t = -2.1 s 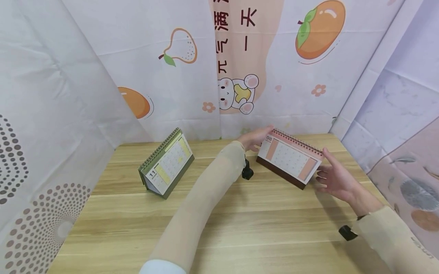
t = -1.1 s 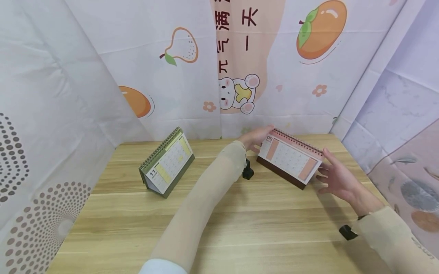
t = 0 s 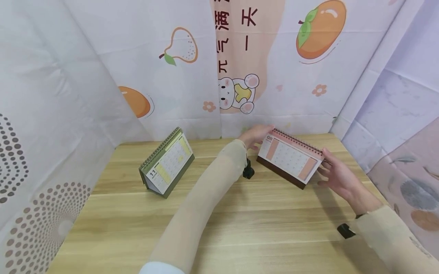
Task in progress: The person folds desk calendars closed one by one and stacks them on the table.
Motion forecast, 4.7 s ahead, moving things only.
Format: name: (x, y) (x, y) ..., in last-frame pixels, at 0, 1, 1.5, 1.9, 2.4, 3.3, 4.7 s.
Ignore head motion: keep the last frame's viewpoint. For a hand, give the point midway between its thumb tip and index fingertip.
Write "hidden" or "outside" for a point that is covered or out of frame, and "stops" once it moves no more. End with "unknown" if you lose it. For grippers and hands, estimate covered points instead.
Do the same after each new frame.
brown 2027 desk calendar with pink pages: (290, 158) (292, 156) (294, 154) stops
right hand: (322, 149) (325, 147) (327, 143) (330, 141) (322, 148) (324, 153) (323, 153)

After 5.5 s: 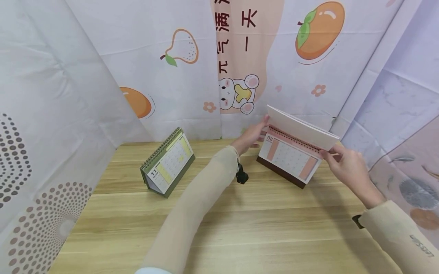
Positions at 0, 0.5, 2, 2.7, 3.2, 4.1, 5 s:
left hand: (269, 119) (268, 123) (264, 125) (262, 130) (262, 133) (264, 136) (263, 140)

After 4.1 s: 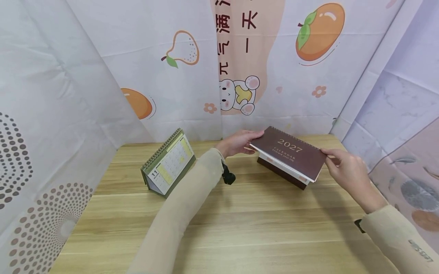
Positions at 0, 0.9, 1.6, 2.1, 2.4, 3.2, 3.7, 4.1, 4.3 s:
left hand: (264, 137) (264, 141) (263, 144) (263, 144) (263, 145) (262, 150) stops

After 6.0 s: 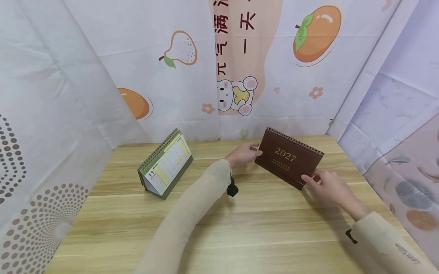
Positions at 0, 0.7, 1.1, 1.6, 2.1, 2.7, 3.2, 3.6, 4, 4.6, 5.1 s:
brown 2027 desk calendar with pink pages: (287, 158) (287, 158) (287, 158) (287, 158) (282, 155) (270, 153) (252, 158) (240, 159) (235, 162) stops
left hand: (261, 149) (263, 151) (261, 155) (259, 158) (254, 156) (238, 163) (221, 176) (211, 181) (205, 184) stops
right hand: (307, 182) (305, 184) (303, 189) (302, 188) (300, 184) (297, 180) (280, 182) (270, 179) (265, 182) stops

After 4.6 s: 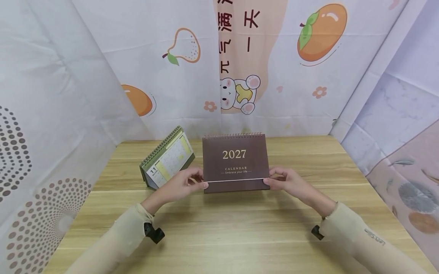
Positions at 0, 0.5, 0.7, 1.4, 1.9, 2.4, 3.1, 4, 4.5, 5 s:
brown 2027 desk calendar with pink pages: (235, 163) (236, 163) (236, 164) (236, 169) (237, 169) (236, 170) (236, 173) stops
left hand: (205, 185) (205, 182) (206, 179) (203, 176) (205, 176) (206, 172) stops
right hand: (265, 183) (265, 181) (265, 180) (266, 179) (264, 176) (264, 170) stops

